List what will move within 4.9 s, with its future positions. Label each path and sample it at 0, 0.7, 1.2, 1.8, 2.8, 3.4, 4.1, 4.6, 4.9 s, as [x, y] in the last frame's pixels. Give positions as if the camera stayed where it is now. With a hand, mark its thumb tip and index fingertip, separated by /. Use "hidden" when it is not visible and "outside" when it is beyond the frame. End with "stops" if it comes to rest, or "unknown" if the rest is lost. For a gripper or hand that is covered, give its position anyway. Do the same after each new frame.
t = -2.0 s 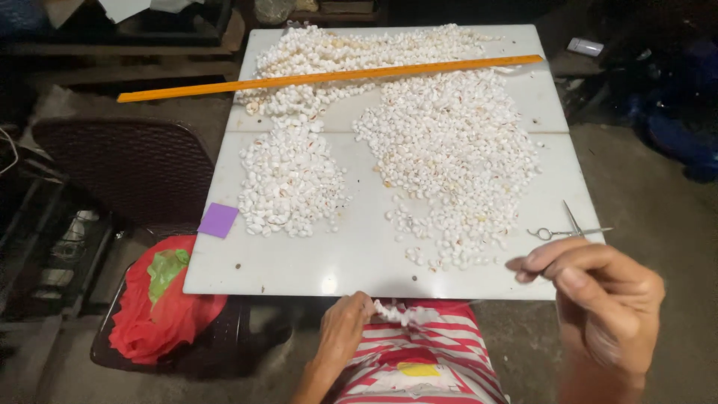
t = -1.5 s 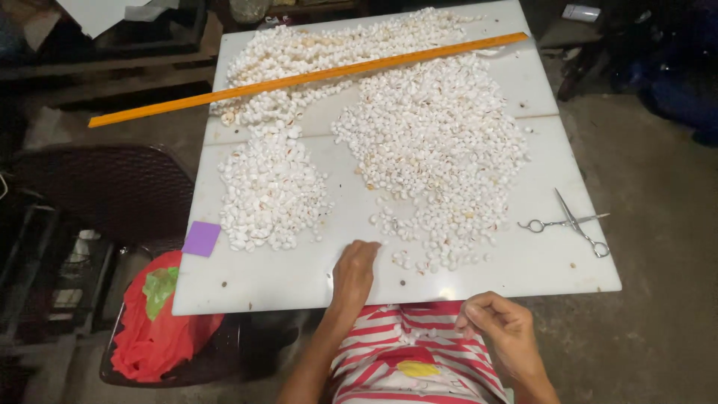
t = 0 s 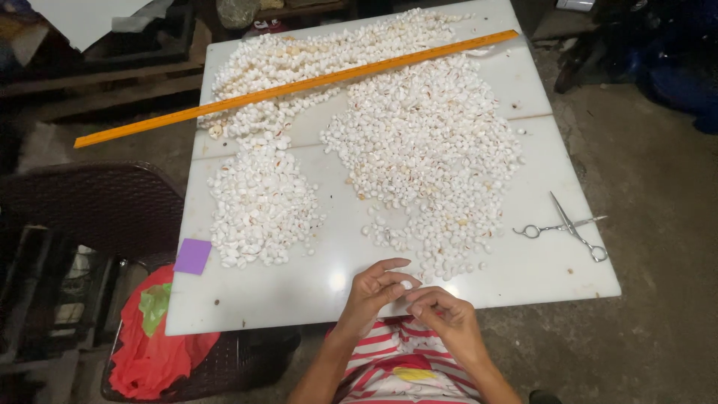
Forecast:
string threaded with white shells: [413, 329] [411, 337] [408, 343] hidden [407, 333] [410, 331] [408, 338] stops
small white shell: hidden hidden hidden hidden [408, 285] [412, 294] [405, 295] [410, 308] hidden
left hand: [404, 286]/[408, 263] [409, 300]/[415, 287] [408, 301]/[412, 301] [402, 308]/[415, 304] [405, 285]/[411, 280] [406, 289]/[415, 288] [400, 291]/[408, 290] [406, 302]/[411, 304] [399, 286]/[403, 293]

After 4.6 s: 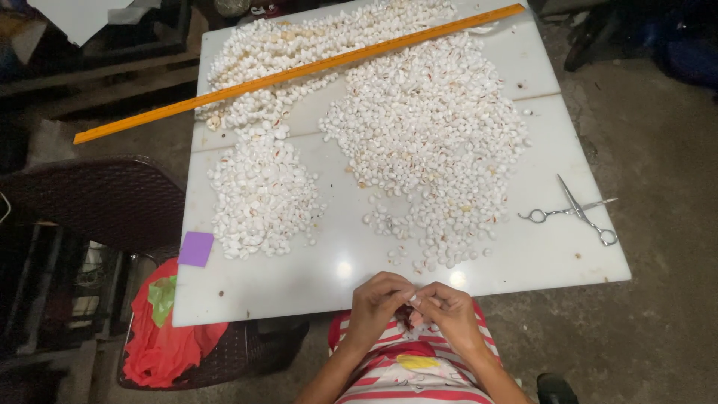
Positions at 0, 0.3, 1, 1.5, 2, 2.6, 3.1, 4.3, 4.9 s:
string threaded with white shells: [411, 329] [411, 327] [414, 325] [411, 325] [413, 325] [413, 325] [413, 326] [430, 320] [435, 325]
small white shell: hidden hidden hidden [413, 264] [415, 274] [416, 277] [418, 278] hidden hidden
left hand: [408, 292]/[414, 293] [401, 276]/[405, 283] [401, 245]/[401, 246] [410, 265]/[413, 253] [415, 276]/[415, 255] [416, 279]/[416, 258] [416, 281]/[417, 262] [428, 257]/[425, 259] [419, 248]/[428, 243]
right hand: [415, 298]/[415, 303] [418, 304]/[416, 310] [435, 297]/[434, 304] [423, 298]/[422, 304] [423, 295]/[421, 297] [423, 298]/[421, 297] [424, 296]/[421, 295] [458, 294]/[454, 297] [464, 294]/[460, 296]

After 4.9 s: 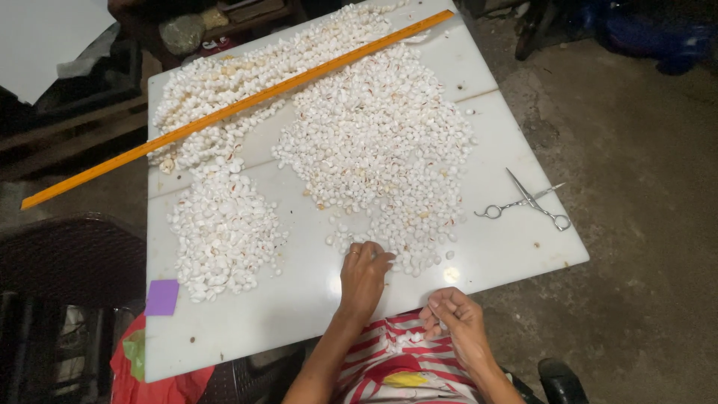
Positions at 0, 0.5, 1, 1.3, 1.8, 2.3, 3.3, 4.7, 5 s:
string threaded with white shells: [406, 338] [396, 338] [393, 338] [393, 337] [391, 338] [393, 339] [399, 341] [384, 343] [384, 343]
small white shell: hidden [390, 267] [394, 280] [395, 283] [369, 268] [228, 252] hidden hidden hidden
left hand: [383, 262]/[391, 256] [387, 269]/[390, 263] [390, 276]/[398, 273] [388, 279]/[396, 275] [363, 267]/[368, 260] [231, 260]/[231, 248] [386, 255]/[390, 253] [387, 292]/[391, 272] [389, 294]/[389, 273]
right hand: [431, 302]/[428, 304] [416, 301]/[415, 305] [412, 303]/[412, 308] [410, 303]/[409, 307] [419, 306]/[416, 306] [432, 304]/[429, 308] [427, 300]/[425, 303] [408, 304]/[406, 305] [408, 305]/[407, 309]

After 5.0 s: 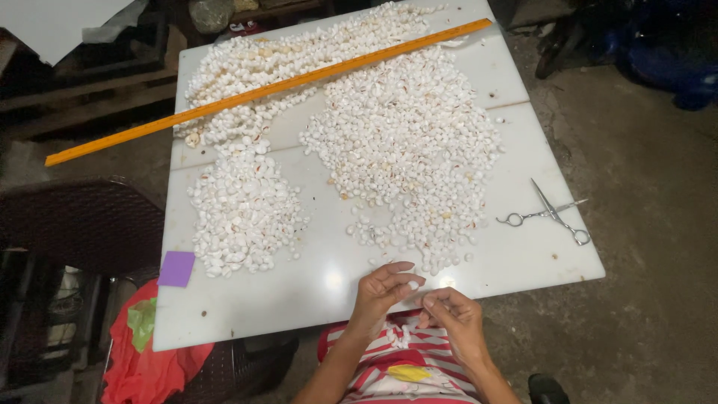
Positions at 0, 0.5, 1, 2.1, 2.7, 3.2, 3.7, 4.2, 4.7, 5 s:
small white shell: [413, 285] [409, 285] [416, 300] hidden hidden hidden hidden hidden hidden hidden
left hand: [411, 287]/[412, 267] [408, 287]/[409, 265] [415, 301]/[418, 294] [390, 239]/[390, 242] [411, 281]/[415, 266] [417, 290]/[419, 268] [432, 302]/[435, 303] [424, 264]/[424, 260] [418, 261]/[423, 260] [420, 270]/[421, 262]
right hand: [426, 301]/[425, 305] [426, 305]/[424, 308] [421, 306]/[419, 305] [443, 301]/[442, 302] [427, 309]/[424, 313] [428, 306]/[426, 309] [443, 303]/[433, 306] [451, 307]/[447, 309] [447, 304]/[443, 308] [443, 304]/[440, 307]

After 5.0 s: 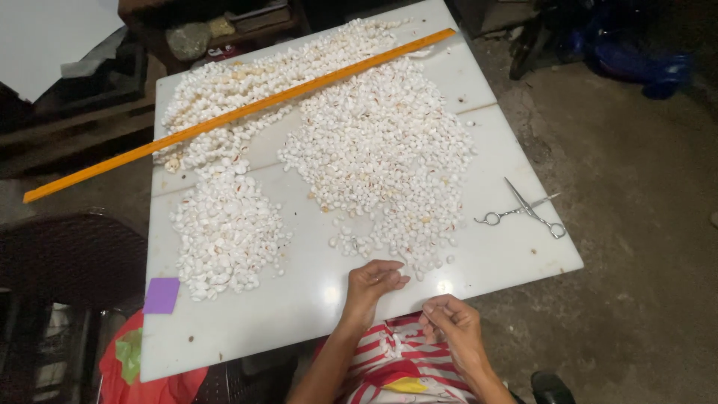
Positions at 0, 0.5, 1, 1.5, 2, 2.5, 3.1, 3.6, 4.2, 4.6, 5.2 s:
small white shell: hidden [406, 284] [408, 287] [423, 304] hidden hidden hidden hidden hidden hidden hidden
small white shell: hidden hidden hidden hidden hidden hidden [404, 273] [409, 280] [410, 286] [414, 307] hidden
left hand: [400, 275]/[401, 267] [403, 284]/[405, 273] [406, 287]/[407, 275] [417, 296]/[419, 296] [402, 256]/[406, 251] [398, 255]/[400, 249] [400, 270]/[408, 267] [404, 277]/[412, 274] [405, 281]/[414, 279] [409, 294]/[414, 298] [398, 251]/[394, 247]
right hand: [426, 307]/[423, 310] [420, 308]/[418, 311] [421, 306]/[419, 308] [429, 300]/[418, 300] [431, 305]/[427, 306] [431, 303]/[428, 305] [417, 306]/[416, 311] [416, 305]/[415, 309] [417, 304]/[415, 308] [410, 319]/[414, 295] [424, 312]/[422, 318]

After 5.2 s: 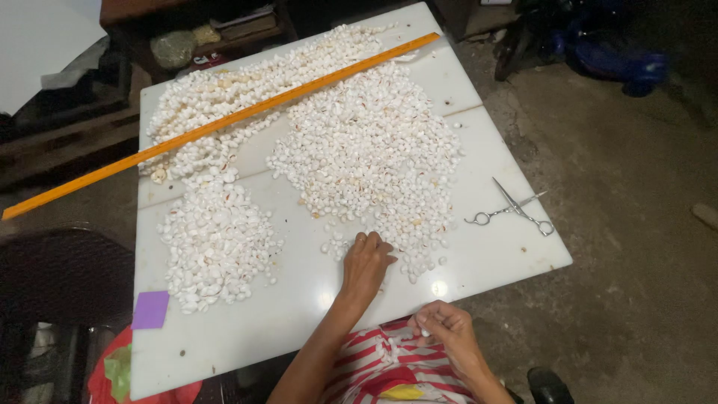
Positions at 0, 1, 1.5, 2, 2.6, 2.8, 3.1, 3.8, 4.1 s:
small white shell: hidden [403, 283] [381, 274] hidden hidden hidden hidden hidden hidden
small white shell: hidden hidden hidden hidden hidden [406, 282] [408, 286] [412, 298] [415, 308]
left hand: [391, 255]/[387, 251] [403, 287]/[399, 266] [379, 279]/[377, 261] [294, 261]/[292, 250] [415, 279]/[409, 274] [410, 283]/[406, 278] [404, 286]/[408, 279] [410, 297]/[413, 289] [413, 300]/[416, 301]
right hand: [419, 316]/[417, 322] [410, 316]/[411, 323] [413, 317]/[412, 322] [434, 315]/[430, 321] [442, 314]/[440, 320] [434, 313]/[432, 320] [421, 318]/[421, 328] [416, 312]/[414, 318] [413, 317]/[413, 306]

